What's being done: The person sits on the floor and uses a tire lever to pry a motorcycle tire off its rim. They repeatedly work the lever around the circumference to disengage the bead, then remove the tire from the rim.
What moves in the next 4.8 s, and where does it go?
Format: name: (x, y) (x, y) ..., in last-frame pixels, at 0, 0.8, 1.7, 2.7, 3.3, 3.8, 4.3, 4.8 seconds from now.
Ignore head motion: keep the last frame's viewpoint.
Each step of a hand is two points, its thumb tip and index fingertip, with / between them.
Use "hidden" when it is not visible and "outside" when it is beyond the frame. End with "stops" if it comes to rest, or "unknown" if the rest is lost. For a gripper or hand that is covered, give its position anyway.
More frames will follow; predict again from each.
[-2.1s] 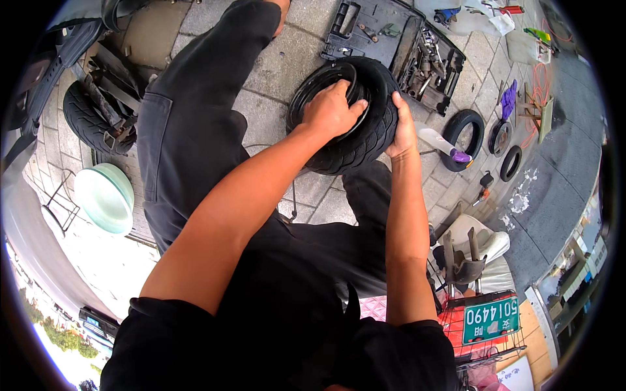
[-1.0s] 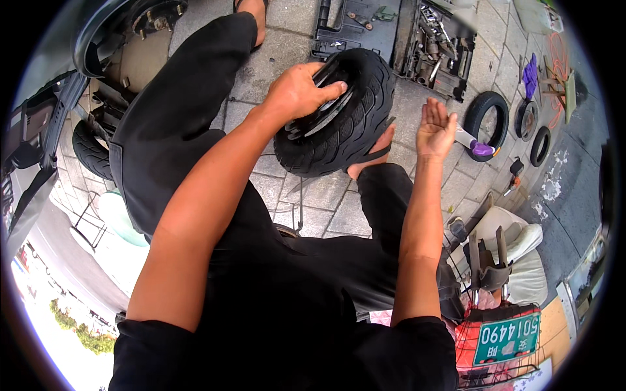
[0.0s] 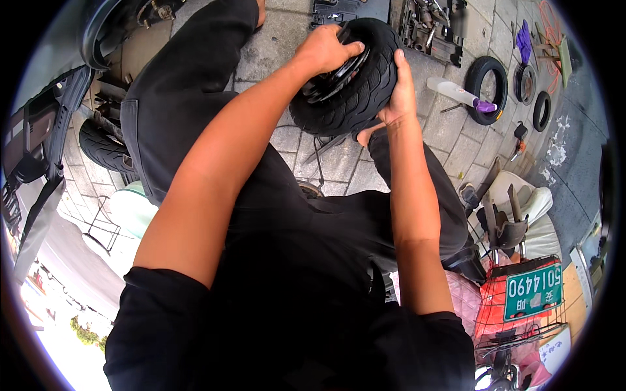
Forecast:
black motorcycle tire with rim: (346, 78) (341, 89) (340, 70) (349, 62) (347, 90) (345, 75) (354, 77) (310, 70)
left hand: (363, 47)/(344, 38) (344, 67)/(335, 58) (329, 58)/(318, 51) (350, 57)/(333, 44) (358, 76)/(343, 67) (344, 45)/(335, 51) (343, 43)/(332, 43) (335, 66)/(272, 55)
right hand: (399, 52)/(369, 49) (367, 75)/(361, 82) (388, 65)/(351, 54) (376, 58)/(352, 46) (401, 86)/(367, 63) (417, 83)/(405, 82) (391, 75)/(369, 69) (316, 76)/(311, 67)

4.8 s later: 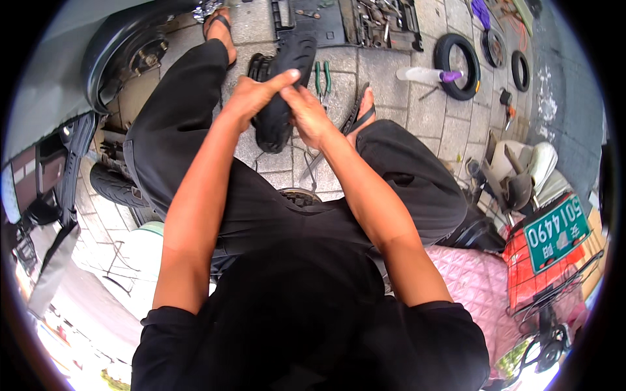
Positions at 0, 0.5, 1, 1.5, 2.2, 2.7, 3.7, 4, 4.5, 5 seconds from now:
black motorcycle tire with rim: (281, 88) (285, 87) (282, 80) (278, 85) (284, 93) (303, 94) (295, 89) (300, 92) (285, 88) (298, 100)
flat steel tire lever: (321, 156) (329, 146) (335, 144) (372, 86) (314, 118) hidden hidden hidden (329, 103) (350, 116)
left hand: (298, 78)/(248, 84) (283, 89)/(246, 61) (269, 78)/(258, 77) (274, 78)/(254, 77) (297, 120)/(268, 100) (312, 139)/(268, 97) (294, 132)/(261, 84) (297, 132)/(264, 83) (294, 107)/(259, 65) (303, 128)/(262, 81)
right hand: (285, 91)/(283, 87) (324, 146)/(329, 155) (328, 139)/(338, 141) (354, 79)/(354, 91) (308, 126)/(317, 132) (315, 147)/(316, 135) (302, 125)/(300, 104) (318, 125)/(322, 113) (343, 120)/(354, 112) (358, 127)/(376, 126)

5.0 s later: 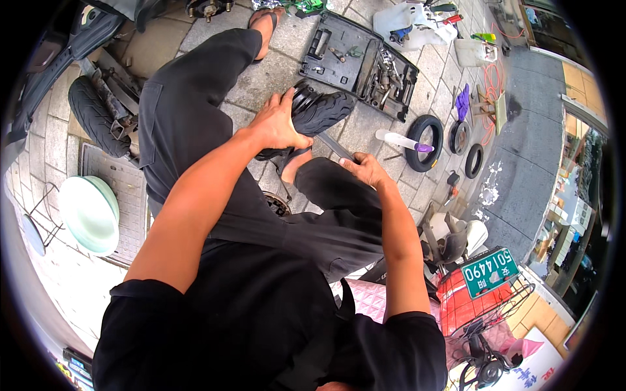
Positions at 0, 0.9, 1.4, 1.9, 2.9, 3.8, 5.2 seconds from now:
black motorcycle tire with rim: (311, 117) (310, 117) (300, 111) (302, 104) (311, 102) (311, 109) (297, 106)
flat steel tire lever: (338, 149) (339, 139) (359, 127) (327, 151) hidden hidden (332, 125)
left hand: (307, 142)/(285, 87) (315, 146)/(291, 98) (307, 152)/(273, 104) (304, 147)/(270, 102) (331, 140)/(307, 109) (333, 148)/(313, 111) (308, 139)/(273, 97)
right hand: (340, 160)/(351, 165) (373, 167)/(377, 159) (387, 130)/(387, 124) (343, 163)/(350, 161) (328, 165)/(329, 172) (295, 162)/(297, 160) (335, 135)/(344, 134)

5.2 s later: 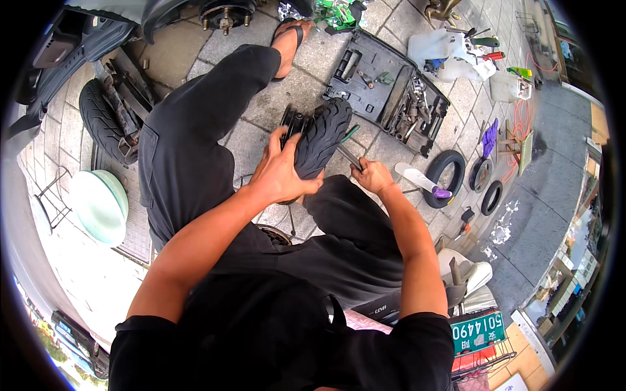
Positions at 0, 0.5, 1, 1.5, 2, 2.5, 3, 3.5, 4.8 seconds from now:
black motorcycle tire with rim: (313, 143) (313, 143) (306, 145) (303, 140) (316, 148) (306, 148) (313, 149) (328, 149) (322, 137)
flat steel tire lever: (350, 157) (349, 166) (345, 171) (350, 175) (355, 178) (358, 178) (361, 170) (367, 194) hidden
left hand: (319, 181)/(289, 129) (331, 165)/(284, 121) (328, 152)/(281, 115) (321, 153)/(278, 112) (330, 166)/(290, 119) (323, 167)/(280, 127) (319, 119)/(282, 106) (350, 197)/(308, 151) (348, 177)/(305, 118)
right hand: (351, 168)/(362, 168) (358, 181)/(365, 180) (349, 186)/(357, 187) (315, 170)/(317, 151) (362, 191)/(369, 188) (382, 199)/(390, 193) (366, 194)/(374, 193) (362, 202)/(367, 201) (343, 181)/(340, 173)

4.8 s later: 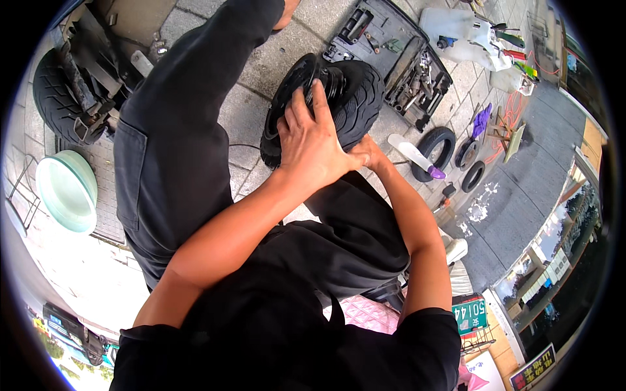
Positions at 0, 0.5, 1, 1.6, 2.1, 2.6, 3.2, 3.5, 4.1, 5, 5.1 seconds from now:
black motorcycle tire with rim: (328, 108) (323, 108) (324, 123) (324, 117) (314, 112) (286, 94) (283, 94) (286, 95) (308, 90) (297, 86) (296, 86)
flat steel tire lever: hidden hidden (365, 158) (389, 163) (400, 112) (343, 118) (363, 146) (356, 146) (354, 137) (381, 147) (373, 152)
left hand: (353, 156)/(309, 83) (343, 155)/(308, 96) (336, 172)/(295, 105) (329, 171)/(300, 115) (316, 155)/(288, 108) (291, 112)/(260, 74) (278, 100)/(258, 65) (287, 95)/(262, 66) (298, 144)/(282, 89) (286, 97)/(279, 64) (287, 97)/(280, 63)
right hand: (336, 152)/(333, 143) (330, 143)/(331, 134) (369, 173)/(375, 172) (427, 192)/(432, 190) (453, 118)/(455, 113) (373, 149)/(379, 154) (396, 176)/(395, 174) (386, 177)/(386, 174) (376, 170)/(386, 171) (404, 190)/(415, 192) (403, 191)/(413, 191)

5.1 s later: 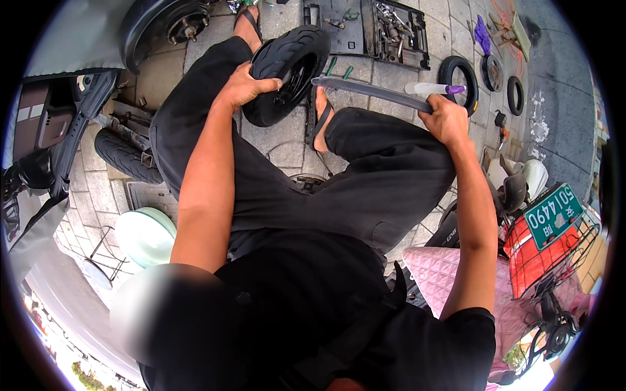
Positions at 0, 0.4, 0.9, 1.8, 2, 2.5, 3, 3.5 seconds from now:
black motorcycle tire with rim: (286, 75) (283, 66) (280, 65) (279, 56) stops
flat steel tire lever: (377, 93) (342, 97) (305, 86) (288, 74) (279, 78) stops
left hand: (279, 83)/(269, 68) (284, 55)/(261, 51) (269, 36)/(259, 50) (258, 10)/(262, 29) (255, 11)/(261, 30) stops
right hand: (422, 112)/(432, 107) (387, 115)/(395, 109) (316, 122)/(322, 117) (298, 108)/(304, 109) (287, 111)/(291, 115) (285, 115)/(289, 117) (297, 108)/(302, 110) (286, 113)/(291, 118)

